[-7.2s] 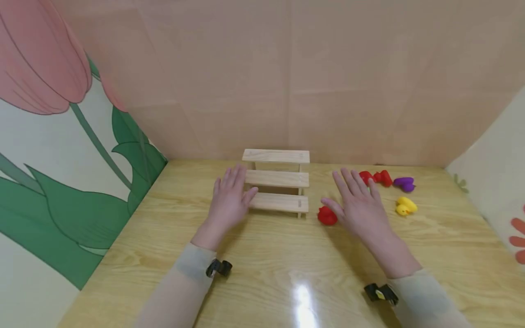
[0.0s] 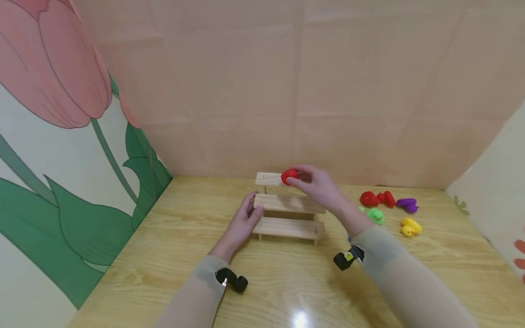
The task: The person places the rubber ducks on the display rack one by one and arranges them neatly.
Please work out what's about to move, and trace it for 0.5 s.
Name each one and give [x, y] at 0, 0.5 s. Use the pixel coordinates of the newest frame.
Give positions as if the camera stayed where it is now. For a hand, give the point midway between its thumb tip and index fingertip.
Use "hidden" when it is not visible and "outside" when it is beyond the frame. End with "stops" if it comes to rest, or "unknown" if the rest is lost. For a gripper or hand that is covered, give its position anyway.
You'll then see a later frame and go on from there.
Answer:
red rubber duck: [290, 177] [278, 176]
right hand: [298, 175] [286, 176]

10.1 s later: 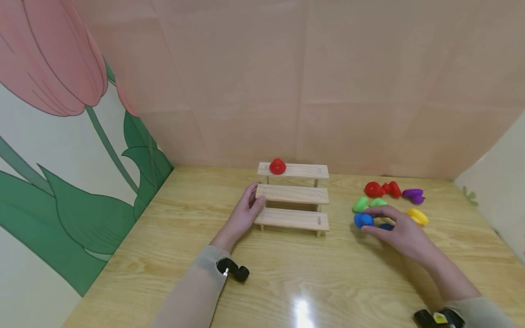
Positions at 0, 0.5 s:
blue rubber duck: [363, 220] [354, 207]
right hand: [374, 220] [366, 207]

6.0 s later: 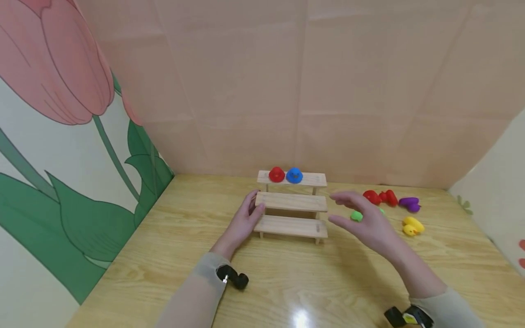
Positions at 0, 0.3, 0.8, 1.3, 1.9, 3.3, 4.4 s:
right hand: [340, 207] [349, 213] [375, 221] [398, 225] [397, 231] [391, 236] [389, 233]

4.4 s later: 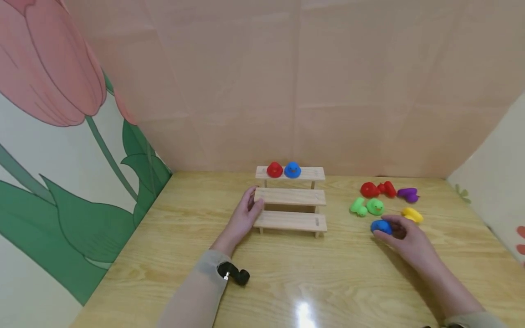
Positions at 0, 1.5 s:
blue rubber duck: [381, 229] [356, 202]
right hand: [388, 225] [366, 202]

